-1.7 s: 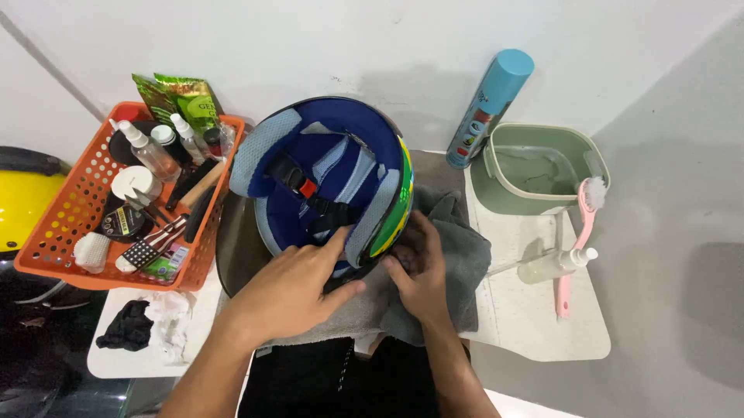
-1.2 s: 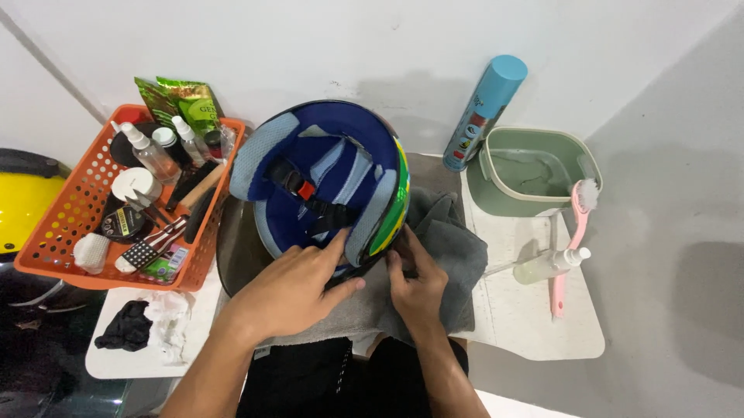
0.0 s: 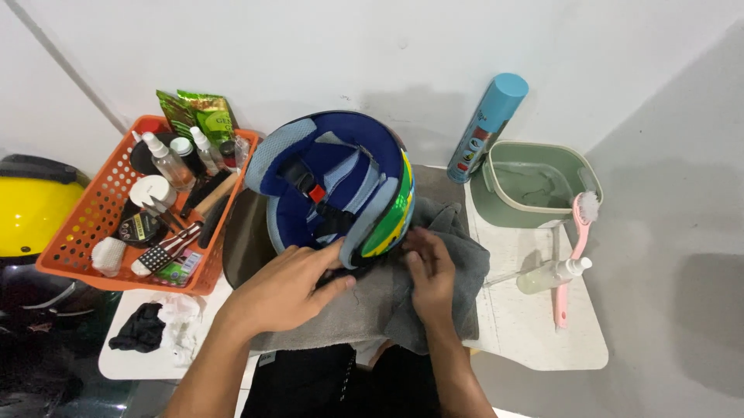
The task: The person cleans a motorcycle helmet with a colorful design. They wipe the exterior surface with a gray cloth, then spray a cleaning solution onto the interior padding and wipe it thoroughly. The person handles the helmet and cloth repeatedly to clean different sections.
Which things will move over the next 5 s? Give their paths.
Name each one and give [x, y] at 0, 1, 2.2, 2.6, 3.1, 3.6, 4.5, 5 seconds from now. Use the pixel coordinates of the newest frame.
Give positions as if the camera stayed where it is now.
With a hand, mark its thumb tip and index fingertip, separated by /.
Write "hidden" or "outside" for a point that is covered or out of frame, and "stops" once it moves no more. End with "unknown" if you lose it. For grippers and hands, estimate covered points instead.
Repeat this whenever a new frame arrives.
colorful cartoon helmet: [330, 200] [368, 223] [355, 222] [349, 228] [347, 219] [357, 215] [366, 207] [365, 205]
left hand: [338, 281]/[356, 244] [344, 297]/[341, 257] [381, 238]/[352, 157] [368, 267]/[345, 213] [374, 280]/[366, 234] [407, 242]/[374, 222] [400, 197]/[372, 152] [399, 192]/[367, 155]
right hand: [411, 250]/[415, 230] [430, 273]/[438, 225] [401, 278]/[426, 225] [406, 281]/[424, 231] [408, 282]/[427, 233] [411, 275]/[429, 234] [407, 268]/[433, 224] [407, 270]/[433, 224]

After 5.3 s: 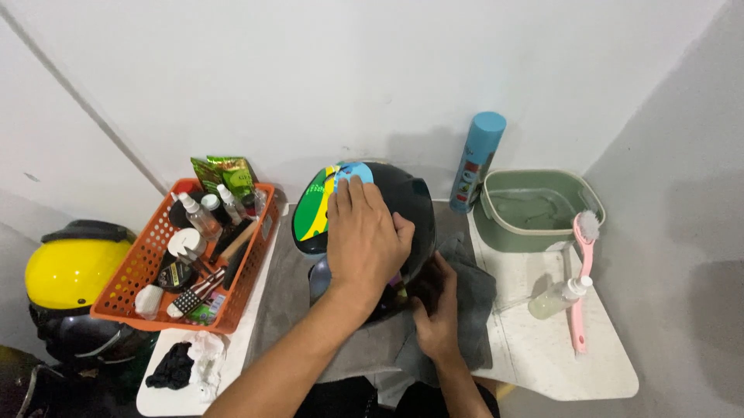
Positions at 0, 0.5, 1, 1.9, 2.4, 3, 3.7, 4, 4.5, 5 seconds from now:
colorful cartoon helmet: [367, 238] [370, 238] [360, 251] [356, 252] [356, 253] [352, 251] [349, 260] [325, 270] [296, 295] [299, 304]
left hand: [393, 217]/[367, 196] [399, 213]/[375, 191] [354, 200]/[343, 172] [354, 198]/[338, 175] [356, 196]/[340, 177] [353, 188]/[339, 177] [346, 200]/[323, 180] [309, 249]/[279, 213] [281, 330]/[219, 300] [297, 361]/[220, 297]
right hand: [413, 305]/[434, 254] [415, 303]/[434, 255] [439, 275]/[446, 246] [384, 228]/[381, 234] [381, 215]/[384, 230] [380, 210]/[384, 217] [386, 222]/[372, 227] [371, 284]/[363, 257] [350, 300]/[341, 286] [357, 319]/[351, 308]

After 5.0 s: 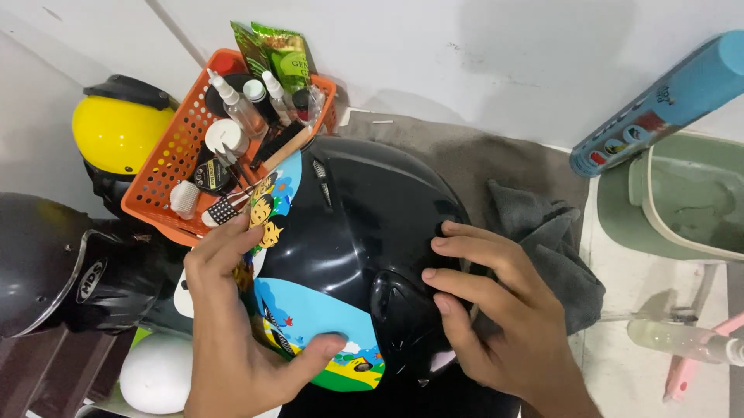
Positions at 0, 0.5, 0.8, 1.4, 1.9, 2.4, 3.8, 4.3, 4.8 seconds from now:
colorful cartoon helmet: [358, 261] [389, 263] [416, 244] [420, 232] [421, 183] [437, 251] [415, 244] [420, 244] [439, 221]
left hand: [345, 334]/[256, 230] [402, 330]/[309, 209] [462, 311]/[384, 176] [433, 226]/[361, 124] [399, 187]/[350, 102] [392, 306]/[364, 297] [366, 201]/[374, 215] [379, 186]/[391, 209] [432, 213]/[478, 156]
right hand: [435, 300]/[430, 286] [495, 306]/[477, 177] [520, 283]/[516, 146] [495, 325]/[601, 184] [504, 277]/[531, 177] [529, 214]/[526, 169] [533, 181]/[495, 153] [545, 205]/[511, 164] [526, 212]/[541, 151]

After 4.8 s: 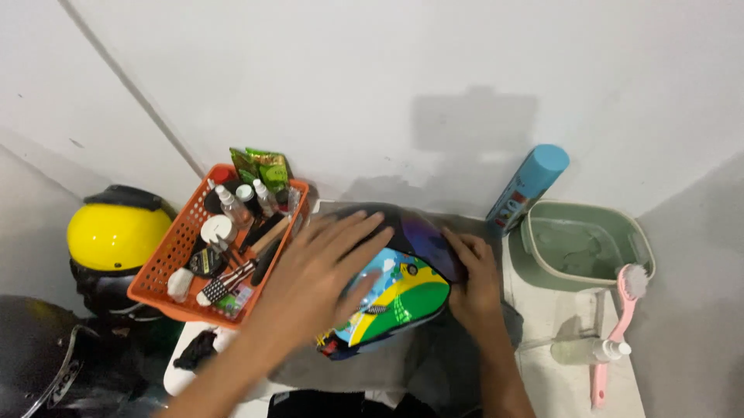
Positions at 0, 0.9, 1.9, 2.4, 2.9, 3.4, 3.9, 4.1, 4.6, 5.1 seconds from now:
colorful cartoon helmet: [384, 279] [389, 263] [385, 266] [393, 262] [386, 260] [391, 231] [379, 232] [385, 236] [390, 235] [391, 237]
left hand: [373, 268]/[394, 231] [344, 287]/[308, 240] [340, 292]/[314, 235] [135, 274]/[136, 268] [143, 279]/[87, 263] [357, 234]/[341, 188] [354, 272]/[374, 246] [352, 271]/[374, 243] [383, 240]/[378, 230] [392, 237]/[394, 220]
right hand: [449, 270]/[449, 226] [483, 249]/[484, 226] [396, 346]/[399, 330] [420, 309]/[424, 323] [414, 312]/[424, 292] [493, 354]/[520, 326] [468, 349]/[481, 321] [444, 342]/[443, 317] [562, 353]/[639, 360] [595, 368]/[651, 328]

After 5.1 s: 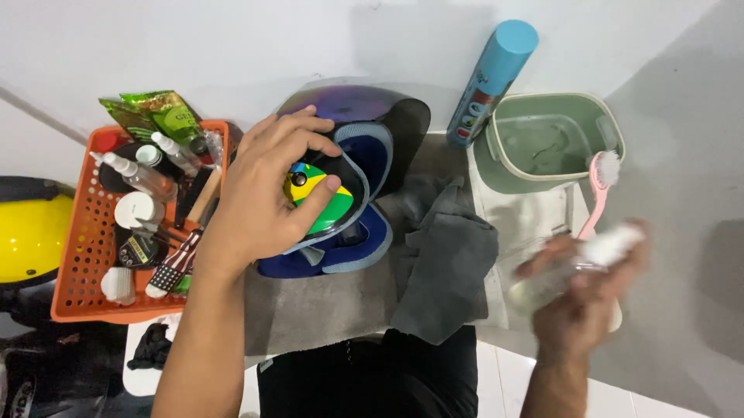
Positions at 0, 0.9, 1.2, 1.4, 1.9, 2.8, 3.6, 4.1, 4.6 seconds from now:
colorful cartoon helmet: [334, 186] [322, 193] [312, 196] [309, 197] [298, 193] [307, 195] [329, 190] [328, 200] [320, 191]
clear spray bottle with pale liquid: [575, 269] [411, 262] [399, 254] [397, 241] [375, 287] [504, 233] [522, 213] stops
clear toothbrush: [524, 247] [524, 247] [524, 247] [524, 247] [524, 247] hidden [548, 231] [569, 270] [391, 231]
left hand: [334, 185]/[333, 162] [333, 189]/[334, 173] [329, 192]/[332, 174] [329, 193]/[329, 174] [363, 175]/[348, 153] [355, 187]/[352, 168] [356, 180]/[359, 162] [348, 141]/[338, 150] [362, 138]/[373, 101]
right hand: [578, 277]/[633, 222] [398, 281]/[394, 241] [385, 268]/[368, 232] [386, 256]/[371, 218] [363, 298]/[360, 256] [498, 226]/[527, 200] [511, 238]/[522, 240] [564, 294]/[562, 271] [412, 242]/[403, 238]

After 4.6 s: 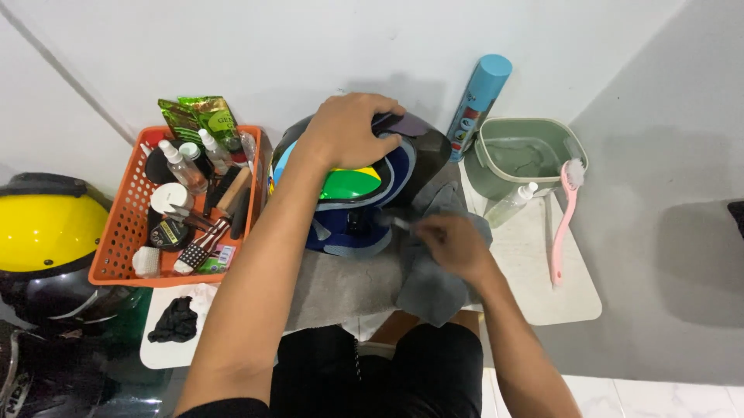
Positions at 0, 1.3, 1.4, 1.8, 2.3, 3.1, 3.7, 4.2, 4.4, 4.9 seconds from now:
clear toothbrush: [405, 224] [529, 167] [518, 167] [537, 157] [392, 255] [385, 262] [385, 258] [413, 249] [422, 234] [383, 251]
left hand: [394, 137]/[399, 114] [398, 138]/[394, 119] [397, 139]/[392, 119] [393, 130]/[386, 113] [385, 125]/[377, 111] [381, 119]/[372, 101] [372, 113]/[366, 97] [369, 113]/[362, 98] [372, 119]/[366, 101] [376, 122]/[367, 105]
right hand: [423, 232]/[415, 231] [533, 167]/[532, 163] [520, 168]/[520, 166] [547, 166]/[547, 162] [405, 270]/[400, 260] [401, 280]/[394, 273] [400, 279]/[394, 269] [418, 262]/[416, 256] [435, 248]/[430, 248] [401, 265]/[398, 264]

